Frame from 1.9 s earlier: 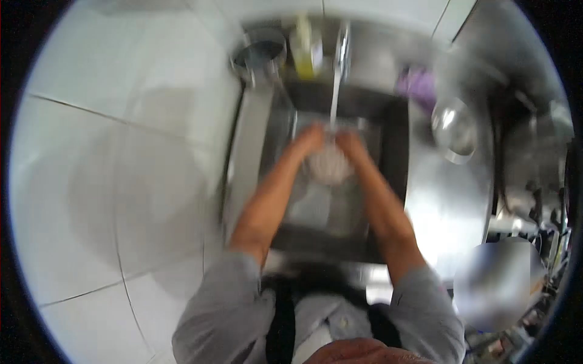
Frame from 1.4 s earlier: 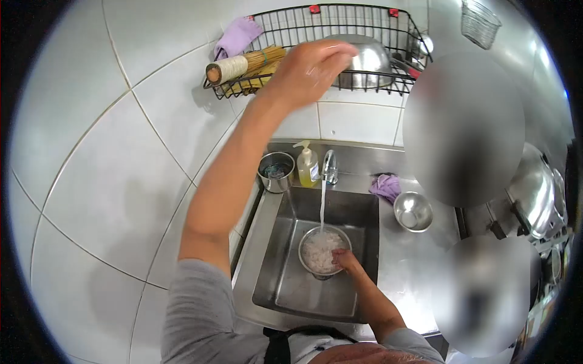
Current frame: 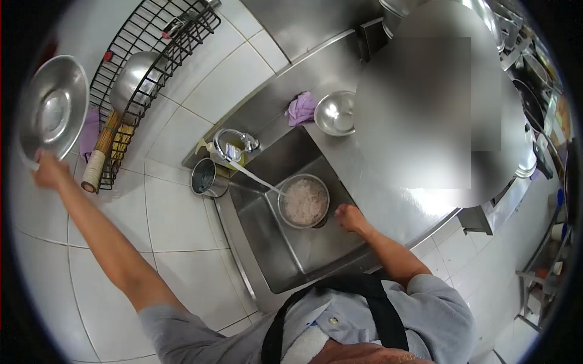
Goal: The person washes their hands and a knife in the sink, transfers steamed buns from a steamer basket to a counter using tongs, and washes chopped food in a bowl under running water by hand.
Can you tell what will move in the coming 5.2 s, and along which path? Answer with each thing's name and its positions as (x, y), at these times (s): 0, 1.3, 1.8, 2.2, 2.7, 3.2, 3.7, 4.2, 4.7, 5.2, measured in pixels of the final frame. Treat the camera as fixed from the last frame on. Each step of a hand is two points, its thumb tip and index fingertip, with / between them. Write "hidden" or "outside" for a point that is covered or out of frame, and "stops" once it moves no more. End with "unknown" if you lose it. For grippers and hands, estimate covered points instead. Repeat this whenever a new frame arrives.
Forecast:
large steel mixing bowl: (53, 109) (387, 159) stops
red-handled metal tongs: (180, 23) (180, 23) (280, 2) (459, 49) (564, 172) (484, 184) (434, 163) outside outside outside
domed steel steamer lid: (461, 7) (461, 7) (461, 7) (461, 7) (461, 7) (461, 7) (446, 3) outside hidden hidden
bamboo basket with two buns: hidden hidden hidden hidden hidden hidden hidden outside outside (435, 4)
left hand: (46, 150)/(45, 154) (232, 155)/(237, 152) (300, 221)/(298, 209) (217, 20)/(174, 0) unknown
right hand: (335, 213)/(338, 215) (433, 285)/(432, 285) (472, 285)/(467, 284) (491, 235)/(487, 218) unknown

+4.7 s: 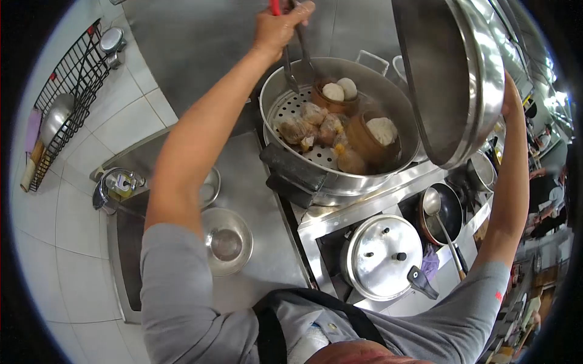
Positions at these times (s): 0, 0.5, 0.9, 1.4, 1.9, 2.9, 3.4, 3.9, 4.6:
red-handled metal tongs: (291, 36) (314, 32) (174, 7) (180, 243) (143, 107) (356, 64) (73, 105) (158, 279) (179, 241)
domed steel steamer lid: (451, 77) (462, 75) (453, 89) (439, 83) (444, 90) (461, 103) (417, 94) (364, 157) (378, 149)
bamboo basket with two buns: (337, 96) (334, 95) (286, 45) (268, 285) (270, 272) (270, 272) (270, 272) (270, 272) (269, 278)
bamboo basket with two buns: (374, 138) (374, 138) (374, 138) (374, 138) (374, 138) (381, 134) (193, 176) (220, 327) (212, 346)
left hand: (307, 6)/(303, 10) (333, 19)/(323, 26) outside (216, 278)/(212, 278) (81, 117)/(115, 110) (417, 34)/(403, 43) unknown
right hand: (495, 64)/(480, 62) (503, 69)/(489, 67) (501, 73)/(488, 69) (487, 57)/(479, 58) (499, 72)/(489, 69) (512, 92)/(497, 87) (453, 37)/(446, 45) (287, 96)/(284, 96) (287, 285)/(292, 284)

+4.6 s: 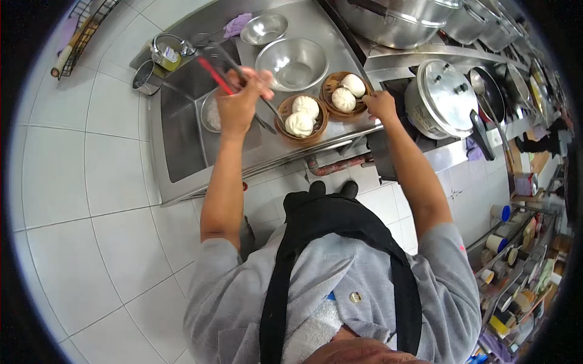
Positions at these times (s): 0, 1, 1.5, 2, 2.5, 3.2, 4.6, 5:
red-handled metal tongs: (237, 86) (317, 53) (324, 51) (299, 43) (472, 114) hidden hidden hidden
bamboo basket with two buns: (345, 96) (351, 91) (350, 91) (354, 102) (436, 142) (546, 215) (547, 251) (545, 257)
bamboo basket with two buns: (302, 119) (311, 122) (311, 120) (311, 120) (399, 181) (558, 214) (559, 240) hidden
left hand: (263, 75)/(258, 78) (344, 59)/(338, 56) (347, 58)/(341, 58) (336, 37)/(332, 42) (498, 78)/(482, 83) unknown
right hand: (365, 98)/(369, 102) (381, 237)/(380, 240) (385, 242)/(382, 243) (388, 246)/(385, 247) (403, 272)/(401, 274) (484, 256)/(482, 255) (499, 256)/(499, 255) (510, 249)/(509, 247)

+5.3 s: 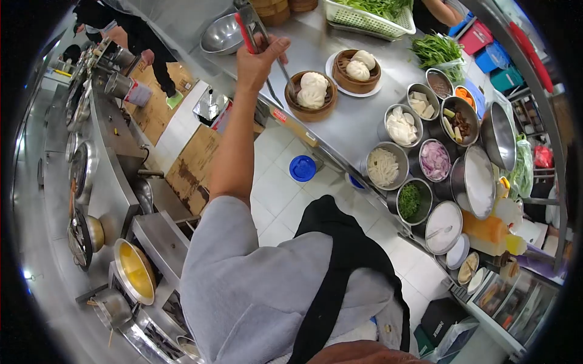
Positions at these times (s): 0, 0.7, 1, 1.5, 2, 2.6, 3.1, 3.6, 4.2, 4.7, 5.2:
red-handled metal tongs: (262, 53) outside outside (479, 352) outside outside outside hidden outside hidden hidden
bamboo basket with two buns: (312, 95) (380, 62) (421, 91) hidden hidden hidden hidden hidden hidden hidden hidden
left hand: (285, 38)/(278, 44) outside outside/(373, 2) outside outside outside outside outside unknown
right hand: (394, 294)/(392, 296) (386, 307)/(383, 307) (383, 311)/(380, 311) (400, 332)/(399, 327) outside outside outside outside unknown

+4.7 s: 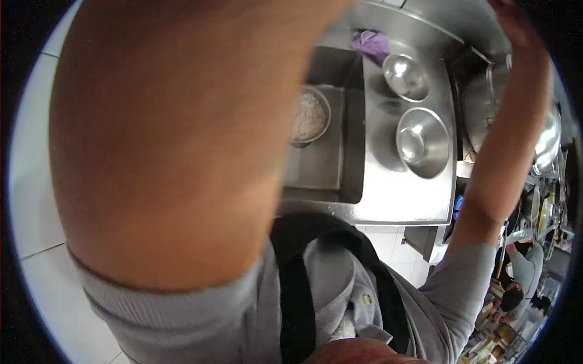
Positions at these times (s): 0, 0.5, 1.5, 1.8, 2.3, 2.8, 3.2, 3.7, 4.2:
steel colander of chopped food: (309, 116) (309, 116) (309, 116) (309, 116) (309, 116) (309, 116) (309, 116) (309, 116) (298, 111)

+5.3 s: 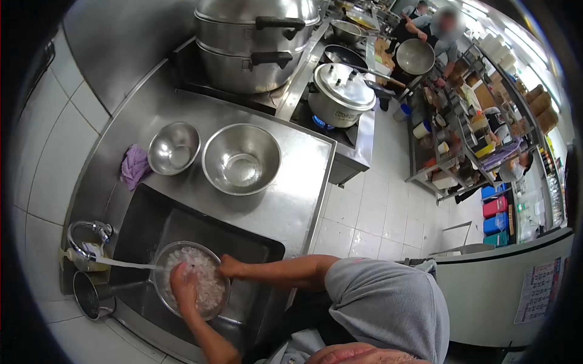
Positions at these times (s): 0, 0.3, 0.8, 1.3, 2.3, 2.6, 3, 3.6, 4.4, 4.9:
steel colander of chopped food: (192, 280) (185, 272) (182, 274) (183, 276) (183, 279) (186, 278) (198, 291) (209, 299) (211, 291) (210, 292)
left hand: (195, 274)/(182, 263) (188, 269)/(168, 264) (191, 280)/(180, 270) (200, 279)/(185, 269) (201, 275)/(192, 264) (181, 310)/(168, 311) (216, 318)/(214, 312) (205, 317)/(175, 312) (237, 276)/(223, 263) (212, 283)/(198, 268)
right hand: (215, 272)/(220, 273) (212, 271)/(218, 269) (209, 266)/(210, 266) (212, 267)/(211, 265) (210, 268)/(209, 266) (212, 263)/(213, 262) (223, 270)/(225, 267) (245, 290)/(243, 289) (244, 284)/(237, 278) (244, 284)/(237, 280)

